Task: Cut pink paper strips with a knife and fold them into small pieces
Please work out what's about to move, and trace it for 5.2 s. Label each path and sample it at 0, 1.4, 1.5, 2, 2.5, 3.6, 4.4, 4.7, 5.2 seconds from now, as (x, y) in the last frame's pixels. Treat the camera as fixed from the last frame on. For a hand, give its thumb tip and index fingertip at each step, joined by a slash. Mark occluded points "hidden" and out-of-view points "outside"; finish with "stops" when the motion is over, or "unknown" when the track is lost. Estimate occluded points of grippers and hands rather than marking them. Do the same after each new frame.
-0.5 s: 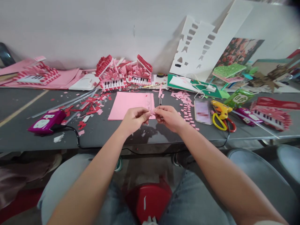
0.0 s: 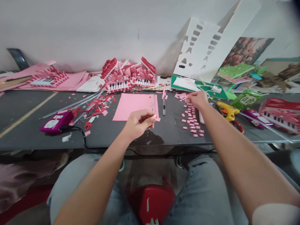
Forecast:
small pink paper piece: (154, 117) (154, 117) (153, 116) (154, 118) (155, 117) (150, 111) (153, 113) (158, 116) (158, 116)
yellow hot glue gun: (228, 110) (225, 94) (202, 103) (187, 111) (187, 111) (247, 105) (242, 112) (238, 116) (238, 116)
left hand: (160, 119)/(157, 121) (160, 120)/(156, 120) (159, 118)/(155, 119) (159, 118)/(154, 119) (159, 117)/(155, 120) (153, 112)/(151, 115) (158, 114)/(156, 116) (159, 117)/(159, 116) (159, 117)/(158, 114)
right hand: (187, 97)/(187, 97) (216, 106)/(219, 108) (192, 117)/(200, 116) (184, 125)/(188, 120) (184, 125)/(189, 122) (241, 110)/(248, 118) unknown

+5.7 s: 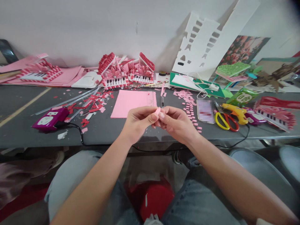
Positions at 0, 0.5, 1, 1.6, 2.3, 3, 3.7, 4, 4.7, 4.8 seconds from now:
small pink paper piece: (158, 112) (157, 113) (158, 113) (156, 120) (155, 123) (183, 119) (184, 121) stops
left hand: (162, 116)/(160, 113) (164, 118)/(158, 117) (166, 121)/(160, 113) (157, 123)/(157, 122) (155, 125)/(151, 128) (156, 129)/(154, 123) (156, 130)/(155, 126) (156, 130)/(155, 126) (152, 126)/(153, 127) (151, 121)/(151, 125)
right hand: (159, 114)/(161, 120) (157, 113)/(160, 123) (158, 112)/(162, 123) (156, 122)/(156, 124) (155, 126)/(155, 127) (185, 121)/(186, 124) (186, 121)/(191, 126) (187, 122)/(190, 127) (188, 121)/(188, 126) (189, 119)/(189, 124)

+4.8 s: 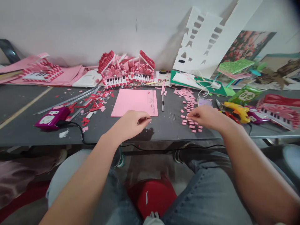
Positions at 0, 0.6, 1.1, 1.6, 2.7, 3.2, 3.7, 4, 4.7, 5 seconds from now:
stack of pink paper sheets: (135, 103) (135, 103) (135, 103) (135, 103) (135, 103) (134, 104) (128, 102) (105, 81) (128, 93) (126, 85)
left hand: (151, 120)/(151, 124) (150, 114)/(153, 114) (146, 116)/(148, 116) (149, 106)/(149, 105) (114, 96)/(112, 94) (116, 98)/(113, 95) (110, 97)/(109, 92) (84, 88)/(81, 85) (112, 92)/(107, 83) (108, 88)/(104, 83)
right hand: (189, 118)/(189, 123) (160, 113)/(158, 112) (156, 116)/(157, 117) (157, 114)/(158, 117) (151, 102)/(153, 104) (152, 102)/(151, 102) (150, 108)/(150, 111) (148, 100)/(147, 101) (148, 97)/(149, 92) (146, 94)/(148, 89)

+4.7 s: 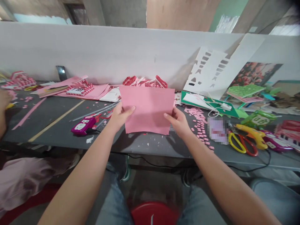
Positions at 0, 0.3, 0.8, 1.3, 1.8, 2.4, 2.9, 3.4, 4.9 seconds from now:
stack of pink paper sheets: (148, 110) (148, 104) (148, 107) (148, 107) (148, 107) (150, 139) (153, 144) (153, 149) (158, 113)
left hand: (136, 109)/(132, 101) (134, 106)/(131, 101) (136, 109)/(133, 105) (136, 109)/(133, 106) (136, 107)/(134, 106) (148, 128)/(146, 128) (152, 136)/(149, 139) (151, 139)/(149, 141) (145, 116)/(143, 115)
right hand: (164, 114)/(164, 111) (163, 112)/(164, 108) (161, 113)/(161, 110) (160, 113)/(159, 111) (162, 109)/(164, 107) (177, 99)/(174, 96) (162, 109)/(164, 111) (164, 110)/(168, 116) (174, 115)/(175, 114)

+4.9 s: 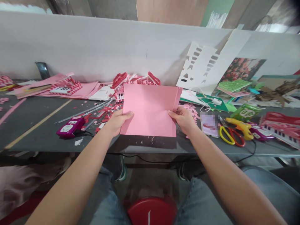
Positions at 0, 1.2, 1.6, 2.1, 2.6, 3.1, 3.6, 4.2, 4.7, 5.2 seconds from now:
stack of pink paper sheets: (150, 110) (140, 121) (140, 120) (140, 121) (143, 121) stops
clear plastic ruler: hidden (163, 117) (164, 120) (168, 132) (160, 120) stops
left hand: (136, 114)/(134, 113) (126, 121)/(125, 118) (126, 121)/(126, 119) (126, 121)/(126, 119) (130, 122)/(130, 120) (130, 122)/(130, 120) (134, 118)/(131, 112) (157, 118)/(158, 116) (158, 117)/(159, 114) (159, 120)/(160, 115)
right hand: (166, 112)/(167, 110) (164, 120)/(163, 119) (165, 133)/(165, 131) (174, 146)/(170, 142) (155, 133)/(157, 128) (156, 132)/(157, 129) (156, 133)/(157, 130) (166, 118)/(165, 119) (170, 118)/(169, 116) unknown

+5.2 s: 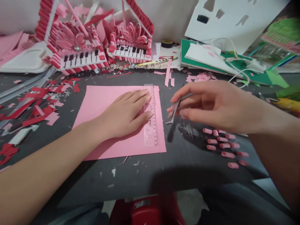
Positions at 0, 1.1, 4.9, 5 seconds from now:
slim metal craft knife: hidden (169, 163) (164, 169) (163, 170)

